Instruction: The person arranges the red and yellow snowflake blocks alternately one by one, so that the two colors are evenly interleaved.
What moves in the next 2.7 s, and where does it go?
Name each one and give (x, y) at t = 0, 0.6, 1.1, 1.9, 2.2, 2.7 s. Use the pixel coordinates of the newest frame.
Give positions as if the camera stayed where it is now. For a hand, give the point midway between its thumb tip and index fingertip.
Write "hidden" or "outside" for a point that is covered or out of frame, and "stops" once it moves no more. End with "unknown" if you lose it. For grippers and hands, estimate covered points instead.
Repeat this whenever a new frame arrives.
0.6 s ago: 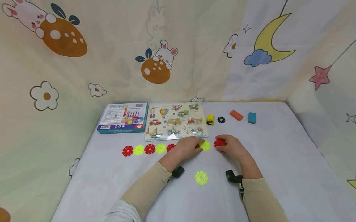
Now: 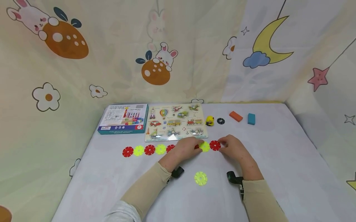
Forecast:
yellow snowflake block: (201, 179) (201, 179) (201, 179) (200, 183) (213, 166) (228, 144)
left hand: (205, 148) (216, 146) stops
right hand: (220, 147) (220, 147) (215, 159) (204, 184) (213, 164) (229, 143)

